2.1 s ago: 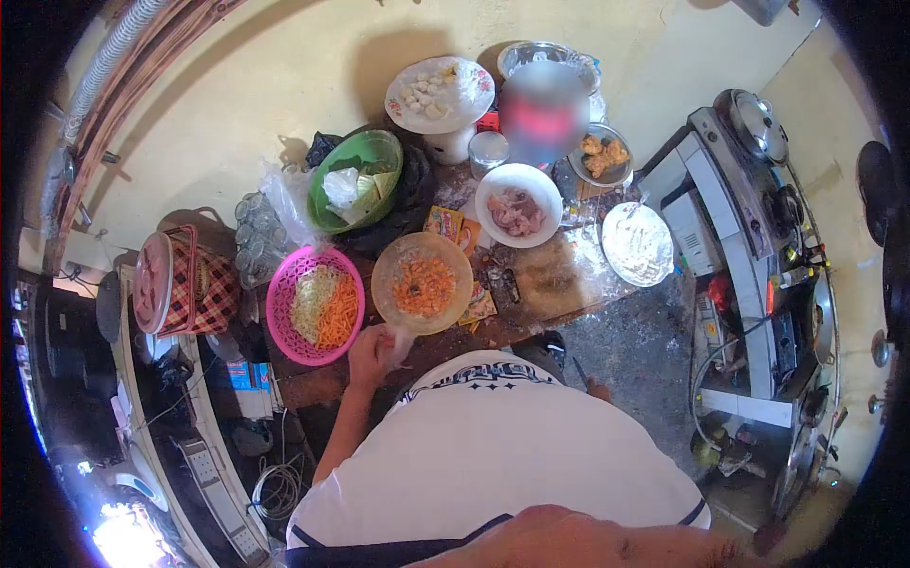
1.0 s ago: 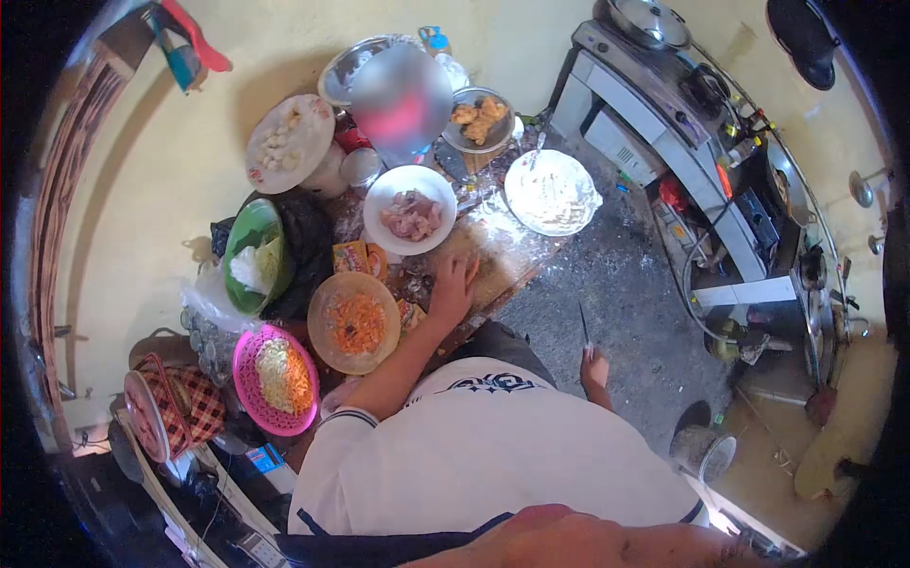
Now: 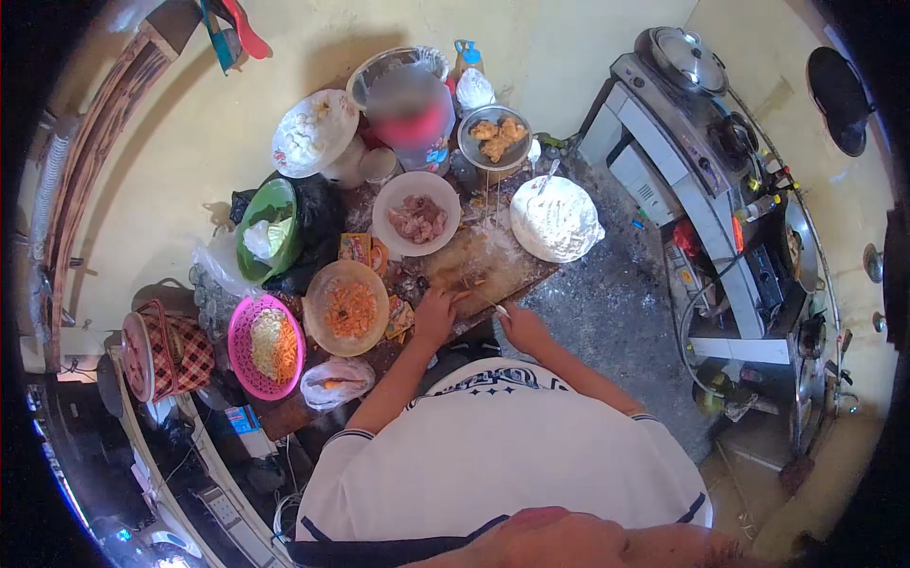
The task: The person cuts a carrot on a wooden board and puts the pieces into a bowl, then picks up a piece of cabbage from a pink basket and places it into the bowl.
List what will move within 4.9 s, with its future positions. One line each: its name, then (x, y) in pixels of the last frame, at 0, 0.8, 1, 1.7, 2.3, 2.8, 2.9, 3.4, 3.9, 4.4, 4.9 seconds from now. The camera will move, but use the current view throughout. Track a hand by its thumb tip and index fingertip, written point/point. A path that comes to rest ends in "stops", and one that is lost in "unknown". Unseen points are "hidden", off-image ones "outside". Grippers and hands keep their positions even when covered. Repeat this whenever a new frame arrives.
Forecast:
kitchen knife: (491, 301) (509, 298) (496, 297) (483, 290) (479, 291) (496, 296) (477, 321) (500, 302) (489, 292) stops
carrot: (461, 295) (455, 291) (459, 290) (461, 286) (466, 283) (447, 308) (434, 298) (454, 292) (467, 285) stops
left hand: (454, 307)/(454, 294) (445, 306)/(438, 299) (452, 299)/(445, 287) (467, 284)/(461, 285) (469, 285)/(461, 286) (438, 295)/(435, 283) (417, 286)/(414, 277) (447, 305)/(436, 304) (462, 299)/(453, 295) (463, 302)/(454, 295) (462, 296)/(450, 286)
right hand: (502, 316)/(510, 311) (527, 320)/(536, 325) (518, 317)/(525, 320) (499, 304)/(504, 302) (492, 303)/(499, 306) (507, 304)/(514, 304) (497, 319)/(505, 318) (520, 320)/(526, 321) (505, 308)/(513, 308) (498, 306)/(506, 304) (504, 310)/(510, 309)

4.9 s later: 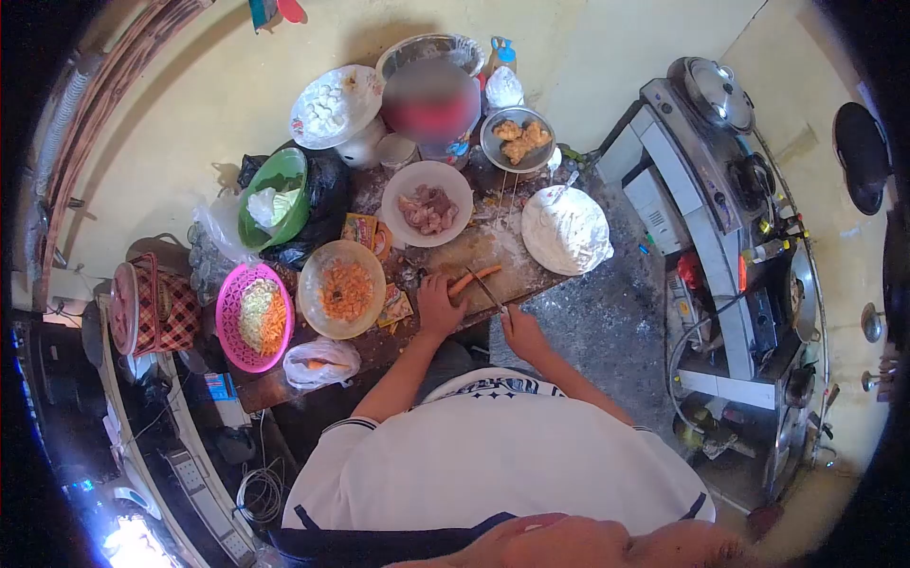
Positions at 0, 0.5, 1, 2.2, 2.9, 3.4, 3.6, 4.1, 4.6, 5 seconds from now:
kitchen knife: (488, 293) (475, 297) (466, 292) (496, 285) (545, 303) (474, 295) (407, 291) (334, 307) (322, 303) (320, 304)
carrot: (465, 283) (460, 283) (457, 285) (483, 273) (452, 274) (425, 275) (378, 282) (323, 291) (312, 289) (318, 286)
left hand: (462, 295)/(452, 283) (453, 298)/(447, 288) (455, 298)/(449, 288) (485, 277)/(477, 268) (499, 267)/(497, 263) (421, 275)/(423, 265) (372, 287)/(378, 278) (317, 297)/(320, 292) (306, 295)/(312, 290) (308, 292)/(319, 281)
right hand: (502, 315)/(508, 314) (488, 315)/(496, 315) (478, 309)/(487, 309) (501, 304)/(509, 304) (551, 332)/(554, 334) (508, 293)/(512, 304) (438, 275)/(449, 287) (355, 283)/(370, 287) (342, 280)/(352, 284) (341, 279)/(351, 280)

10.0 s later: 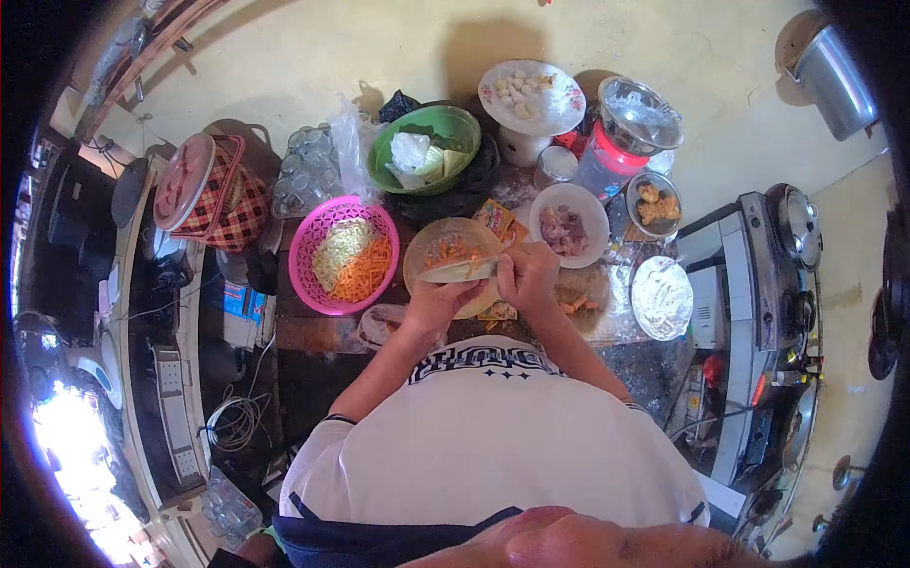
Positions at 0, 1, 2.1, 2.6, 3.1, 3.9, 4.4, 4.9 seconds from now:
kitchen knife: (461, 271) (477, 276) (451, 261) (479, 259) (484, 211) (480, 285) (469, 285) (472, 286)
carrot: (473, 264) (477, 262) (453, 296) (448, 272) (467, 258) (468, 269) stops
left hand: (473, 273)/(475, 257) (474, 276)/(473, 260) (479, 307)/(477, 294) (454, 285)/(448, 267) (453, 259)/(460, 255) (457, 270)/(468, 266) (457, 271)/(464, 269) (463, 276)/(468, 272)
right hand: (504, 259)/(510, 267) (515, 264)/(523, 276) (483, 257)/(494, 272) (481, 273)/(518, 275) (476, 262)/(474, 249) (519, 261)/(527, 271) (515, 259)/(520, 265) (510, 262)/(519, 269)

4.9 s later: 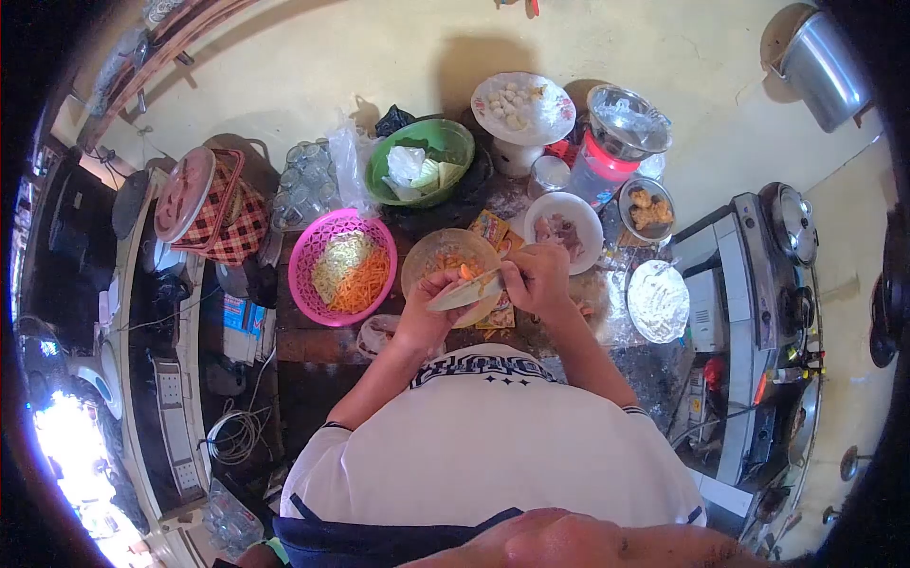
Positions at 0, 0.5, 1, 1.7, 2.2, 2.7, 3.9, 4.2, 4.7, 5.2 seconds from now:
kitchen knife: (468, 291) (487, 257) (467, 284) (473, 291) (471, 296) (471, 296) (476, 301) (479, 294) (457, 284) (499, 279)
carrot: (466, 273) (474, 282) (458, 266) (460, 274) (463, 274) (469, 274) (475, 277) (474, 277) (498, 309) hidden
left hand: (459, 281)/(464, 278) (466, 285)/(470, 278) (449, 269)/(450, 254) (443, 272)/(460, 271) (453, 275)/(463, 275) (460, 274)/(472, 272) (470, 281)/(479, 278) (466, 280)/(475, 277) (484, 302)/(492, 294) (490, 323)/(493, 311)
right hand: (504, 266)/(513, 273) (522, 245)/(528, 256) (505, 265)/(514, 274) (512, 268)/(520, 273) (511, 271)/(518, 277) (507, 270)/(518, 276) (509, 276)/(520, 281) (511, 270)/(521, 278) (498, 264)/(508, 271) (514, 278)/(522, 280)

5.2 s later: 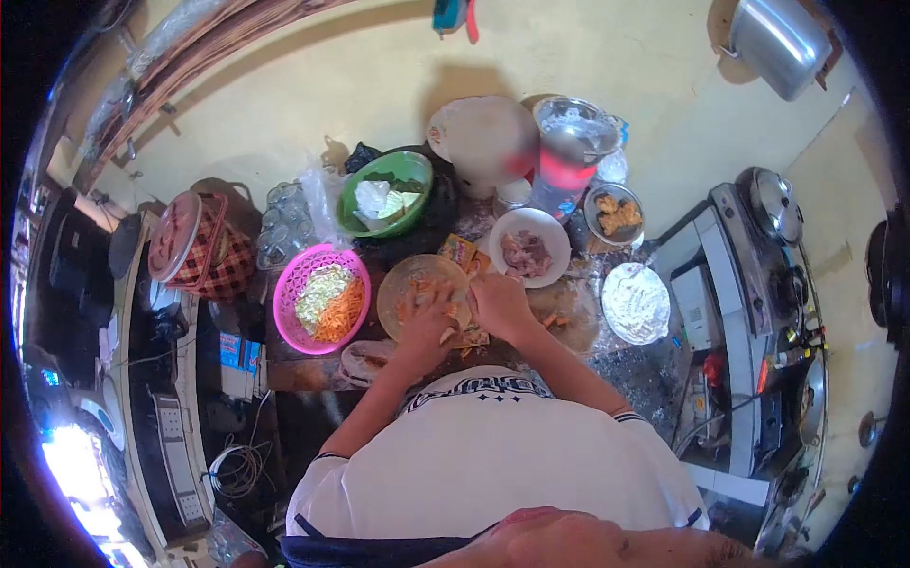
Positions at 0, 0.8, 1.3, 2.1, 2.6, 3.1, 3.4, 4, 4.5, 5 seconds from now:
kitchen knife: (458, 295) (597, 360) (560, 341) (582, 349) (577, 345) (580, 344) (577, 345) (577, 344) (578, 343) (568, 329)
left hand: (454, 338)/(456, 327) (478, 305)/(476, 298) (534, 327)/(538, 315) (564, 335)/(566, 331) stops
right hand: (471, 293)/(480, 294) (593, 368)/(599, 371) (561, 358)/(565, 358) (582, 379)/(585, 382) (577, 367)/(582, 368) (581, 364)/(585, 367) (579, 363)/(583, 366) (579, 363)/(582, 365) (579, 361)/(584, 364) (573, 356)/(578, 358)

